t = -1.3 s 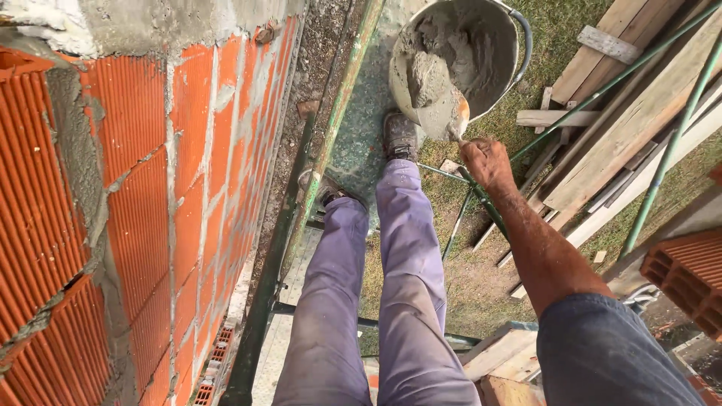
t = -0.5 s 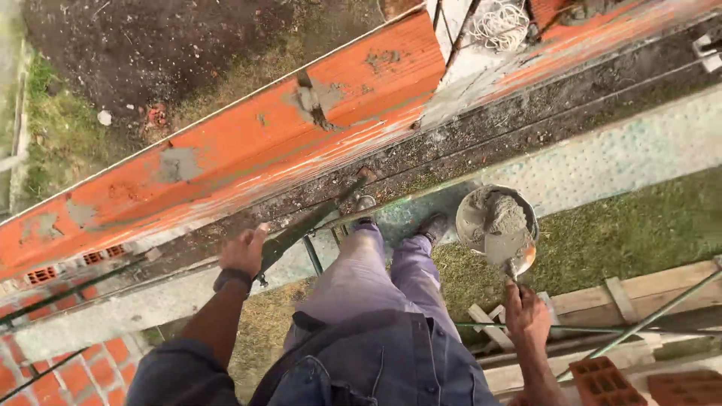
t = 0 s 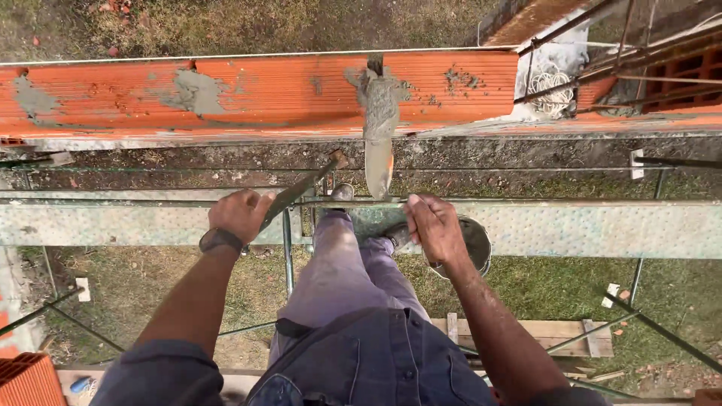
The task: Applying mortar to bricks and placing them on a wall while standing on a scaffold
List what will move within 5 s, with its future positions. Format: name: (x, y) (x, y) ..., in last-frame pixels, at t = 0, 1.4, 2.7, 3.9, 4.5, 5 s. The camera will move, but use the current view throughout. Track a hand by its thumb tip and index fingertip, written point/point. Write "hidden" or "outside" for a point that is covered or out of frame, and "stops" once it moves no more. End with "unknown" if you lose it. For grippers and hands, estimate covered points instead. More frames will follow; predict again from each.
steel trowel with wooden handle: (379, 164) (396, 107) (421, 127) (418, 118) (440, 136) (438, 111)
right hand: (413, 197)/(403, 217) (424, 149)/(405, 169) (453, 150)/(449, 174) (440, 155)/(453, 172) (454, 175)/(476, 191) (478, 150)/(497, 169)

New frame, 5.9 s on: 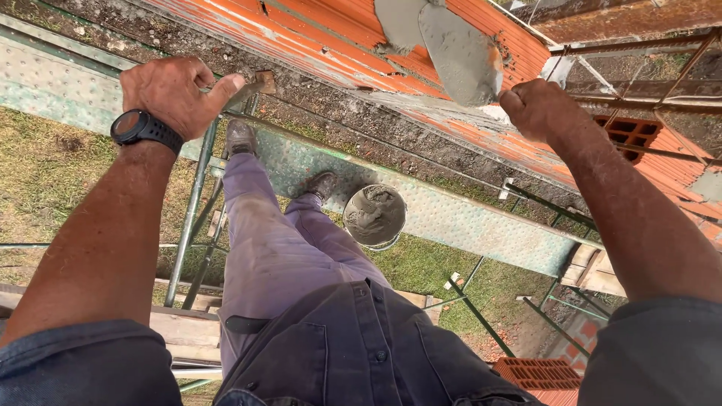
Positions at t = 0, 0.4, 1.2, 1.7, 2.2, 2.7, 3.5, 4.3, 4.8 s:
steel trowel with wooden handle: (465, 59) (493, 104) (409, 76) (449, 109) (489, 83) (490, 49) (261, 2) outside outside
left hand: (243, 80)/(207, 88) (239, 85)/(202, 94) (234, 82)/(203, 91) (237, 83)/(207, 89) (244, 81)/(210, 88) (235, 96)/(216, 89) (212, 108)/(199, 104) (214, 93)/(203, 89) (210, 95)/(202, 89)
right hand: (502, 92)/(527, 115) (513, 160)/(508, 185) (413, 112)/(418, 126) (454, 153)/(457, 171) (501, 143)/(488, 163) (494, 119)/(484, 130) (322, 62)/(317, 77) outside outside

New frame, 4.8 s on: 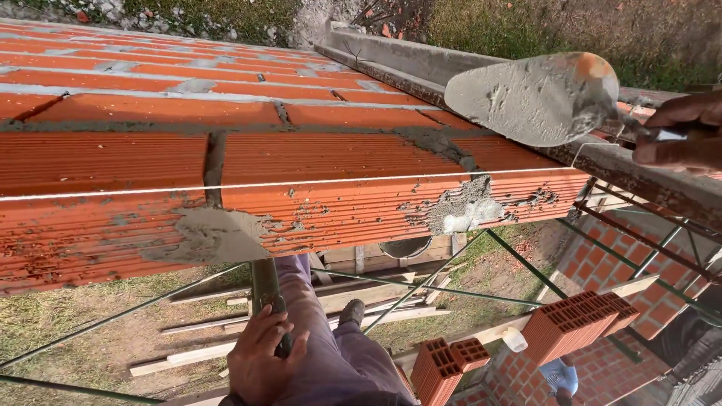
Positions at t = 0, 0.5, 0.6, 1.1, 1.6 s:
steel trowel with wooden handle: (541, 99) (478, 113) (469, 115) (511, 148) (385, 152)
right hand: (638, 160)/(640, 155) (543, 51)/(586, 85) (514, 70)/(563, 89) (568, 94)/(611, 108) (451, 92)/(507, 109)

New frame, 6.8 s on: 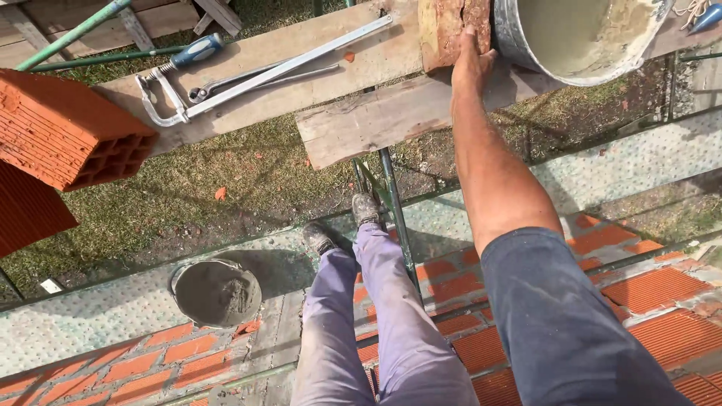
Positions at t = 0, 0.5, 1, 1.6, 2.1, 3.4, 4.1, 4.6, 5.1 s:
steel trowel with wooden handle: hidden hidden (236, 357) (281, 286) (183, 264) (407, 237) outside (313, 286) (345, 277)
solid reddish clay brick: (477, 25) (480, 39) (474, 91) (330, 302) (285, 296) outside (213, 348) (244, 367) (275, 396)
right hand: (470, 27)/(500, 54) (479, 75)/(489, 90) (466, 135)/(489, 118) (353, 367)/(364, 317) (339, 302)/(331, 311) (478, 321)/(500, 332) outside (394, 384)/(416, 380) (418, 369)/(430, 365)

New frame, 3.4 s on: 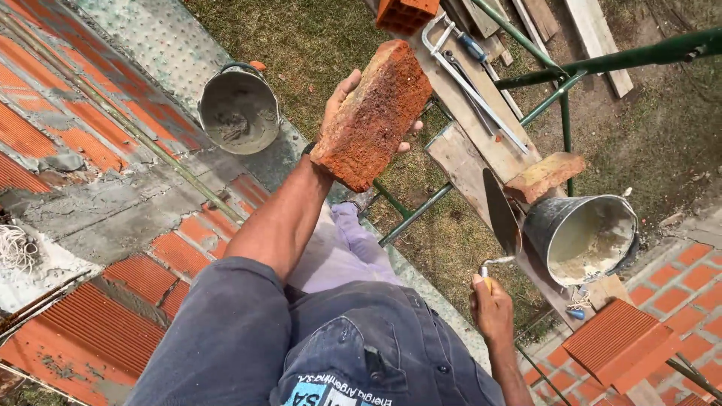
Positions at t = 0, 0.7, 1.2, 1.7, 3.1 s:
steel trowel with wooden handle: (500, 217) (575, 134) (441, 184) (431, 200) (539, 162)
solid reddish clay brick: (372, 115) (396, 144) (405, 169) (418, 194) (406, 173)
left hand: (360, 72)/(406, 78) (400, 102)/(421, 115) (427, 132)/(448, 142) (438, 152)/(461, 158) (408, 184)/(393, 156)
right hand: (479, 277)/(475, 293) (508, 254)/(506, 263) (410, 262)/(419, 272) (403, 275)/(410, 280) (487, 182)/(496, 184)

